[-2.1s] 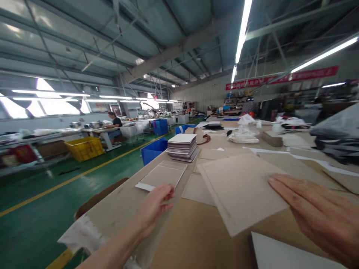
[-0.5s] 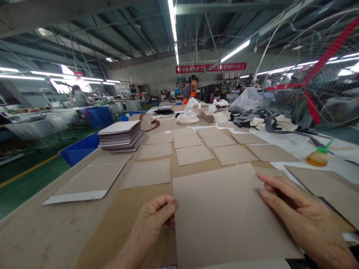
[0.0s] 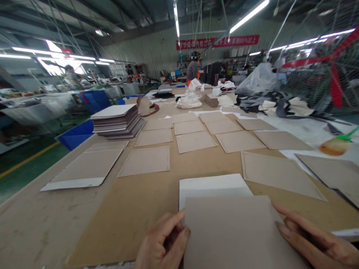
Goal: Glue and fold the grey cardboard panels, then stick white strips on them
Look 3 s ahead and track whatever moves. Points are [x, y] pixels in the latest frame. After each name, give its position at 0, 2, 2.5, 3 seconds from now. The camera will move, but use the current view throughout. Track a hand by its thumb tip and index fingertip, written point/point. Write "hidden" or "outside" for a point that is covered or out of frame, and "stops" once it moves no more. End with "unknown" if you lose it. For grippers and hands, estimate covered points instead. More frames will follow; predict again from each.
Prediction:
grey cardboard panel: [236, 235] [214, 205] [213, 197] [217, 204]
right hand: [279, 223]/[272, 206] [245, 193]/[241, 183] unknown

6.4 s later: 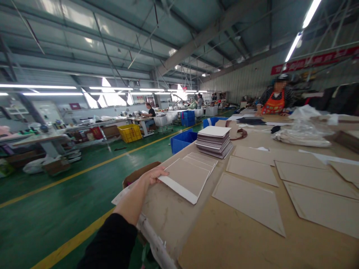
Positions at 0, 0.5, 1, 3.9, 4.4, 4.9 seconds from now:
grey cardboard panel: [250, 200] [250, 200] [248, 197] hidden hidden outside
left hand: [171, 169]/[172, 171] [171, 169]/[170, 170] [224, 198]/[221, 192] outside outside outside

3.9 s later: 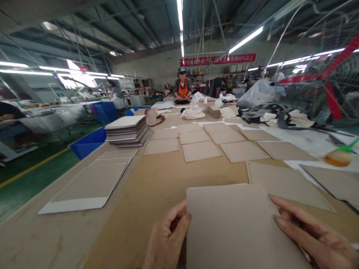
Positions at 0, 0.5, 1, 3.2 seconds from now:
grey cardboard panel: [236, 228] [235, 235] [228, 225] [225, 220]
left hand: [192, 217]/[191, 206] [197, 220]/[197, 209] [194, 212]/[195, 205] [193, 210]/[191, 196]
right hand: [278, 219]/[271, 202] [272, 221]/[267, 208] [259, 204]/[257, 199] [255, 212]/[250, 199]

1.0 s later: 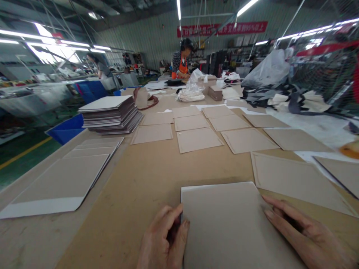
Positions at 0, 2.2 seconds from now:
grey cardboard panel: [227, 228] [222, 220]
left hand: [187, 223]/[189, 211] [185, 217]/[184, 199]
right hand: [268, 210]/[262, 199] [261, 218]/[254, 200]

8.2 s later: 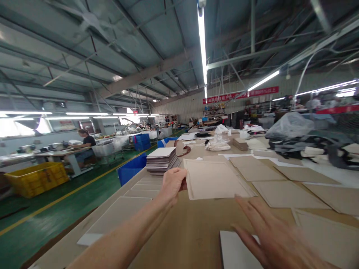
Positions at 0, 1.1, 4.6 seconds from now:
grey cardboard panel: [216, 179] [289, 229] outside
left hand: [190, 173]/[186, 177] [232, 213]/[230, 225] [229, 263]/[223, 242]
right hand: [243, 225]/[237, 202] outside outside/[309, 261]

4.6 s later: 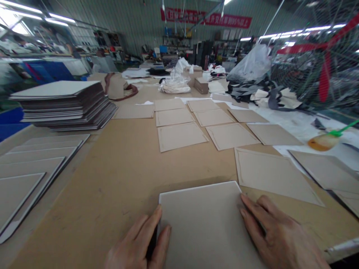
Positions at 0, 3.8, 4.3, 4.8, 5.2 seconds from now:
grey cardboard panel: [205, 230] outside stops
grey cardboard panel: [135, 111] [131, 114] [104, 149] [95, 212] [95, 206]
left hand: [163, 233]/[160, 210] [136, 121]/[134, 115] [116, 162]/[119, 140] [130, 232]/[129, 202] [132, 207]/[129, 198]

